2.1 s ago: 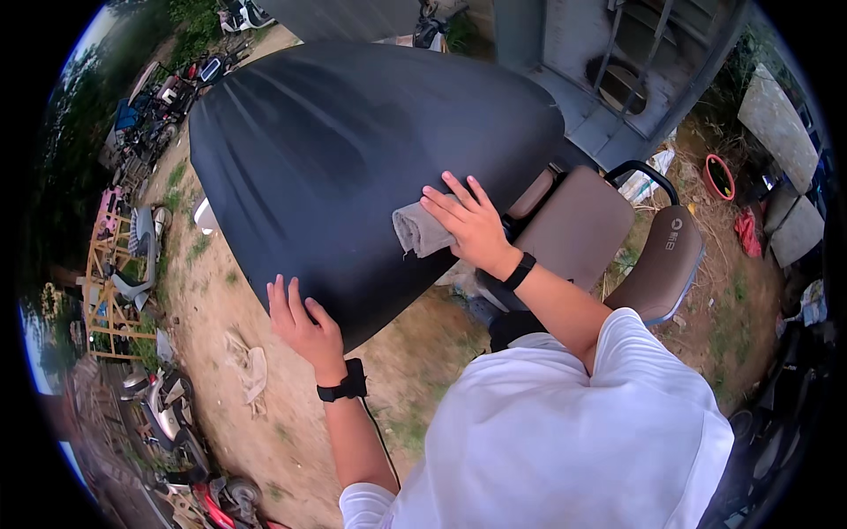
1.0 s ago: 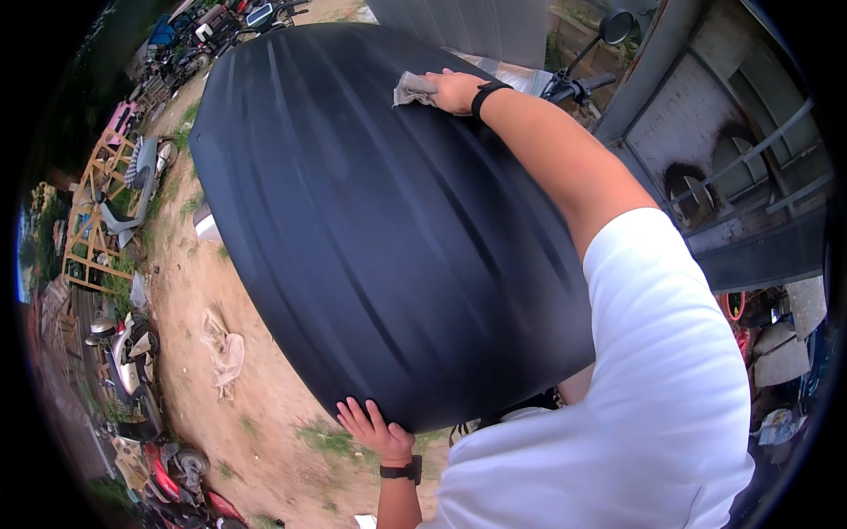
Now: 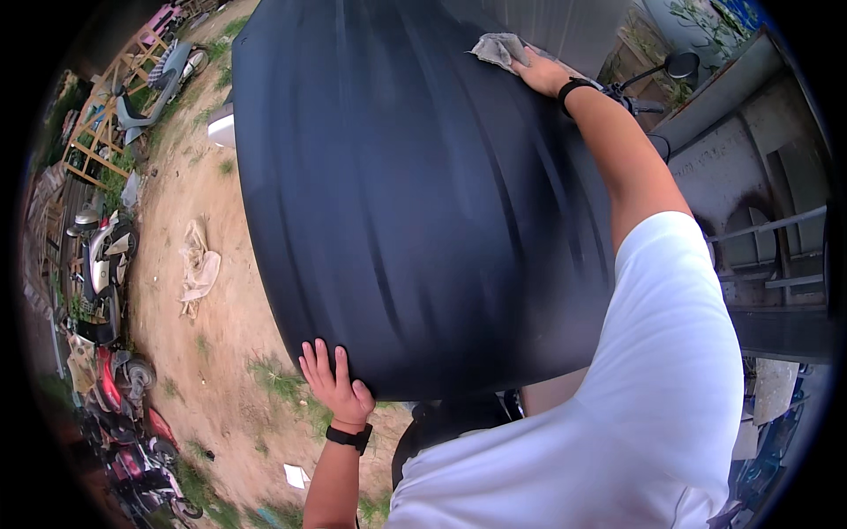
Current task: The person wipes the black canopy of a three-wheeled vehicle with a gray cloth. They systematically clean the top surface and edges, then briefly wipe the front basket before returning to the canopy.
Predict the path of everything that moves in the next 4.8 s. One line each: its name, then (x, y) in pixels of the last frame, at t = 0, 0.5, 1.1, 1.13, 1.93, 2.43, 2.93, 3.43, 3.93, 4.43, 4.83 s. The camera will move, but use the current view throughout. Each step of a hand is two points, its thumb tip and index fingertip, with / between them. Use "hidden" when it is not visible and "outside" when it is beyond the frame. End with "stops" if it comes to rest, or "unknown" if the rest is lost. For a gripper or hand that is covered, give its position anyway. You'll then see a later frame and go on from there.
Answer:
gray cloth: (499, 50) (586, 193) (512, 349) (504, 350) (446, 121) (474, 173) (500, 349) (568, 325) (662, 277) (507, 358) (659, 269)
left hand: (354, 376)/(339, 341) (335, 362)/(324, 326) (346, 340)/(334, 311) (345, 341)/(331, 313) (343, 355)/(329, 319) (339, 353)/(326, 320) (339, 332)/(328, 303) (324, 340)/(313, 309) (313, 353)/(297, 316) (319, 358)/(300, 315) (320, 361)/(301, 319)
right hand: (511, 59)/(524, 48) (591, 214)/(587, 179) (511, 362)/(539, 341) (500, 365)/(529, 346) (445, 131)/(469, 96) (452, 184)/(462, 133) (480, 353)/(516, 334) (570, 328)/(569, 323) (663, 282)/(660, 275) (452, 405)/(478, 376) (645, 259)/(660, 240)

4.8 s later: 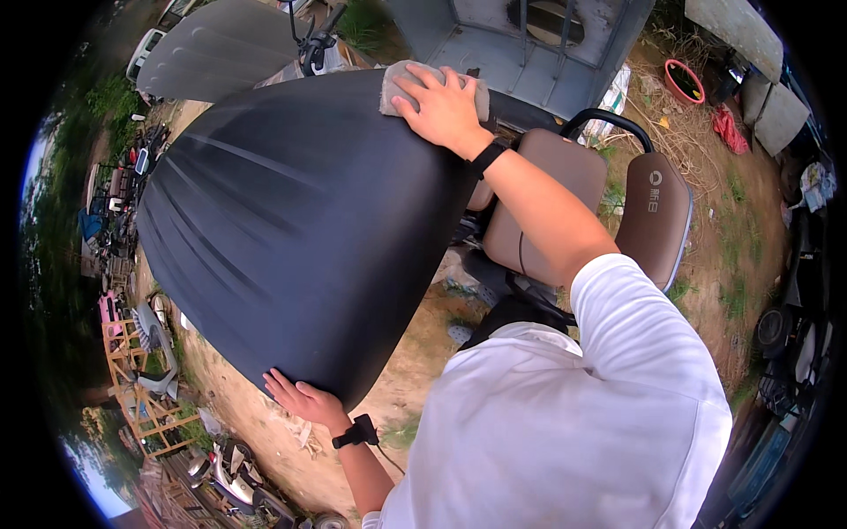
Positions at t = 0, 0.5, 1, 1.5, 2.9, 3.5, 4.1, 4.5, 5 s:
gray cloth: (426, 91) (363, 160) (379, 76) (399, 74) (433, 130) (408, 234) (492, 196) (393, 186) (298, 163)
black ribbed vehicle canopy: (304, 216) (304, 216) (304, 216) (301, 221) (308, 253) (298, 252) (289, 232) (257, 233) (238, 251)
left hand: (294, 383)/(272, 369) (297, 383)/(276, 370) (295, 389)/(272, 384) (276, 413)/(291, 401) (330, 446)/(342, 437) (378, 411)/(385, 405) (364, 421)/(371, 416) (316, 412)/(323, 405) (246, 413)/(258, 409)
right hand: (398, 105)/(398, 79) (355, 205)/(335, 186) (369, 81)/(373, 68) (395, 73)/(405, 65) (435, 137)/(442, 112) (396, 210)/(405, 187) (479, 180)/(500, 177) (372, 165)/(400, 163) (276, 155)/(309, 137)

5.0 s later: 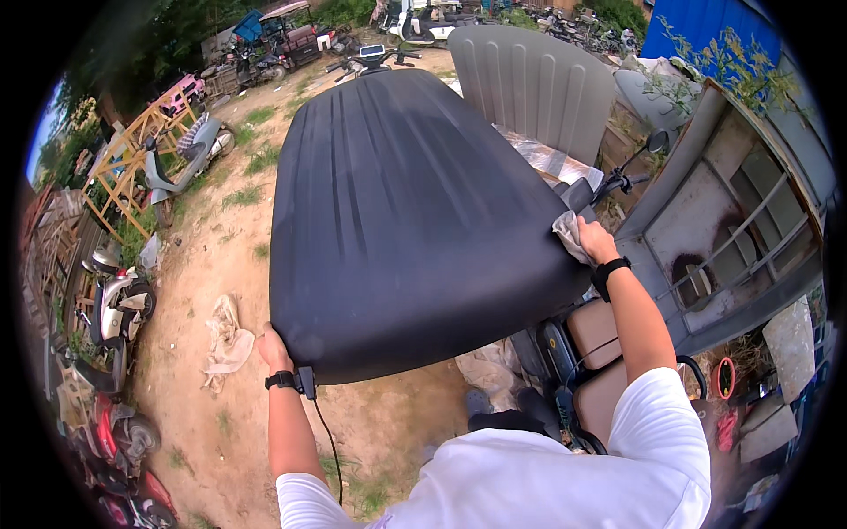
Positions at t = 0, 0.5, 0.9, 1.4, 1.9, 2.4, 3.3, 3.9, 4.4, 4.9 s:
gray cloth: (572, 235) (556, 273) (608, 351) (557, 224) (516, 188) (450, 117) (479, 159) (480, 205) (421, 149) (386, 173)
left hand: (266, 321)/(278, 331) (267, 304)/(276, 307) (311, 282)/(295, 265) (447, 281)/(453, 252) (449, 277)/(435, 254) (447, 292)/(432, 269) (454, 281)/(446, 247) (353, 347)/(346, 328) (248, 364)/(248, 355) (198, 317)/(201, 313)
right hand: (577, 217)/(588, 229) (571, 252)/(580, 244) (629, 332)/(618, 335) (542, 233)/(550, 201) (505, 194)/(500, 175) (441, 119)/(449, 110) (464, 168)/(465, 151) (452, 228)/(451, 198) (387, 158)/(401, 142) (356, 189)/(372, 170)

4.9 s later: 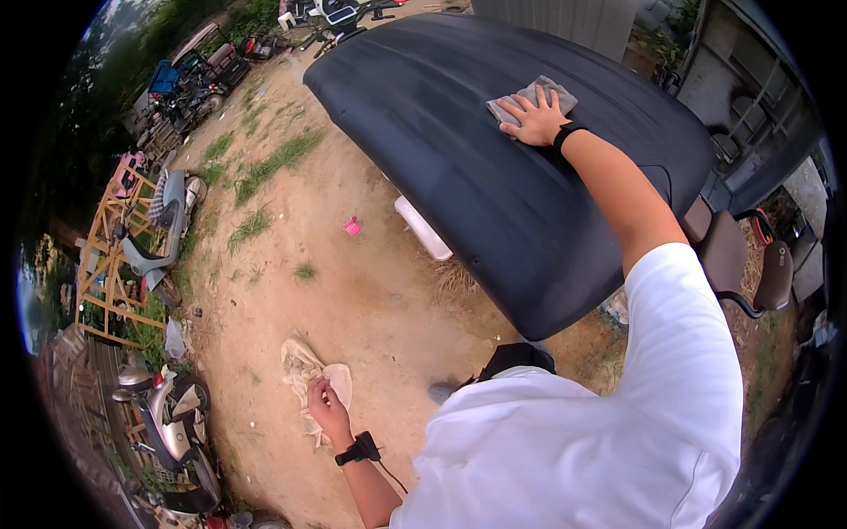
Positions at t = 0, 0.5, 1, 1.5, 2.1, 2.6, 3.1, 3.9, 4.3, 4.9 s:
gray cloth: (529, 104) (526, 116) (467, 61) (483, 49) (577, 86) (515, 50) (437, 29) (397, 35) (338, 73) (433, 35)
left hand: (326, 388)/(326, 381) (336, 339)/(339, 333) (309, 241)/(314, 237) (375, 120)/(382, 119) (346, 106)/(352, 100) (332, 84)/(336, 75) (334, 92)/(342, 85) (341, 97)/(349, 90) (344, 98)/(351, 90) (341, 90)/(346, 79)
right hand: (500, 130)/(499, 106) (491, 137)/(495, 111) (433, 72)/(443, 59) (457, 53)/(471, 41) (567, 86)/(602, 71) (501, 49)/(533, 39) (425, 30)/(449, 19) (386, 36)/(405, 28) (328, 80)/(335, 69) (423, 36)/(446, 27)

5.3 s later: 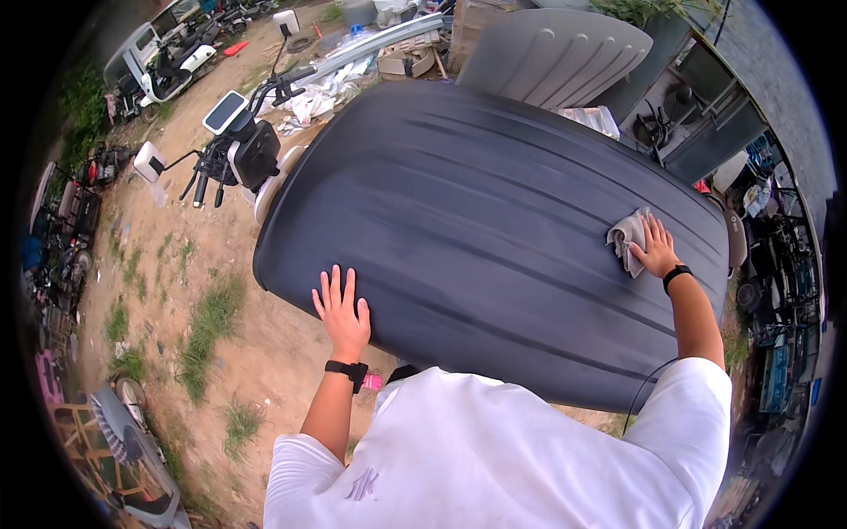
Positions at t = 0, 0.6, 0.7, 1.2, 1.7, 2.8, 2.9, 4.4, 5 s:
gray cloth: (631, 241) (636, 295) (610, 281) (479, 229) (360, 187) (538, 317) (551, 322) (423, 240) (296, 232)
left hand: (361, 299)/(351, 270) (347, 290)/(340, 265) (344, 290)/(336, 264) (352, 296)/(342, 268) (357, 320)/(359, 286) (535, 356)/(549, 315) (549, 361)/(563, 321) (434, 279)/(417, 235) (301, 267)/(280, 233)
right hand: (630, 247)/(644, 217) (627, 316)/(652, 269) (599, 305)/(624, 255) (467, 258)/(486, 198) (351, 211)/(368, 158) (529, 339)/(561, 305) (543, 344)/(575, 310) (417, 263)/(425, 209) (290, 264)/(290, 213)

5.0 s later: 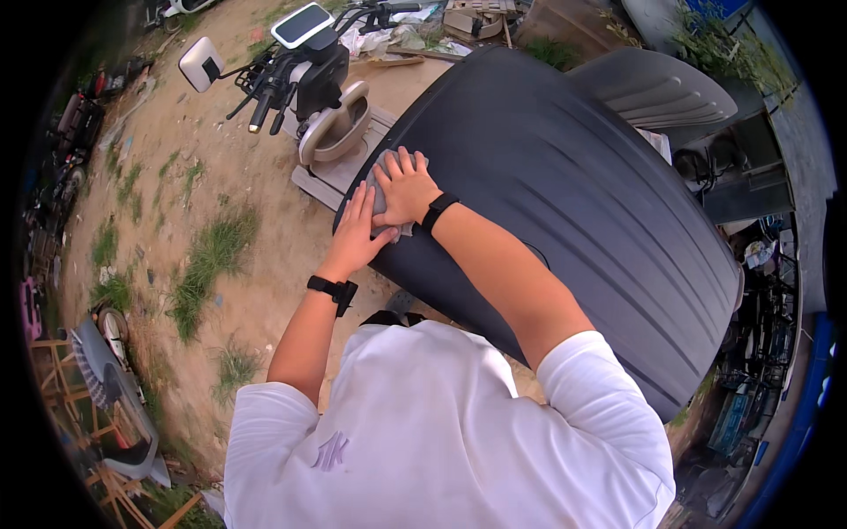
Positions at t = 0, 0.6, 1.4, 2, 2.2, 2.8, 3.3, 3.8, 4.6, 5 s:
gray cloth: (389, 189) (389, 234) (574, 351) (505, 289) (448, 248) (355, 225) (423, 275) (543, 346) (647, 379) (659, 349)
left hand: (390, 231)/(369, 187) (388, 287)/(377, 236) (553, 376)/(587, 359) (475, 328)/(491, 288) (424, 290)/(421, 241) (315, 229)/(310, 208) (377, 230)/(389, 223) (546, 503)/(558, 505) (648, 483)/(660, 480) (544, 339)/(562, 331)
right hand: (374, 224)/(379, 165) (382, 271)/(378, 225) (555, 371)/(591, 347) (473, 314)/(502, 275) (416, 280)/(438, 227) (340, 253)/(334, 224) (416, 298)/(413, 264) (528, 367)/(555, 334) (639, 397)/(663, 378) (649, 346)/(673, 335)

